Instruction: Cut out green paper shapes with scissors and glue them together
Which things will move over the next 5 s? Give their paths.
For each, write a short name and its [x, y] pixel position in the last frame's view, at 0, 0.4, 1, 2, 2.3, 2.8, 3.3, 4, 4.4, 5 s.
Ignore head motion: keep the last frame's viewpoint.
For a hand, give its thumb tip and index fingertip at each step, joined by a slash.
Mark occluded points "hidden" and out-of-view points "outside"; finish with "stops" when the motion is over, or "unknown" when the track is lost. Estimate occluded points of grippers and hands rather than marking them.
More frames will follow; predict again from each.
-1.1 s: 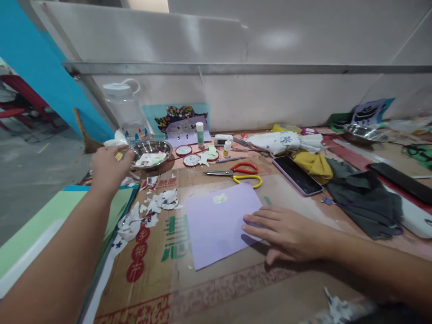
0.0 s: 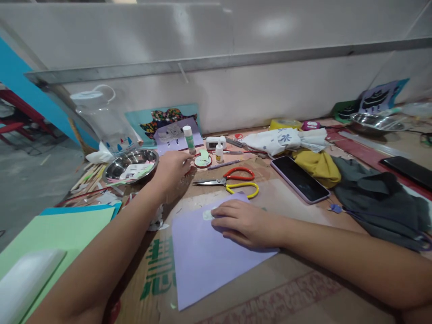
pale green paper cutout: [191, 162] [201, 181] [221, 222] [221, 220] [226, 209] hidden hidden hidden hidden hidden
green cutout with blue flower print: [204, 156] [204, 156] [204, 156] [204, 156] [204, 156] [204, 156] [204, 157] [214, 202] [220, 224] [217, 218]
left hand: [191, 159]/[195, 159] [217, 236]/[225, 226] [216, 251]/[219, 237] [216, 245]/[218, 234] [216, 239]/[211, 244] [191, 180]/[192, 182] [208, 153]/[209, 149] [201, 203]/[206, 202] [215, 247]/[224, 238] [213, 241]/[220, 231]
right hand: [223, 233]/[214, 228] [231, 233]/[226, 232] [227, 243]/[224, 237] [228, 238]/[220, 234] [228, 223]/[227, 223] [233, 197]/[235, 201] [229, 205]/[225, 206] [231, 199]/[228, 200] [231, 206]/[226, 207] [228, 217]/[221, 216]

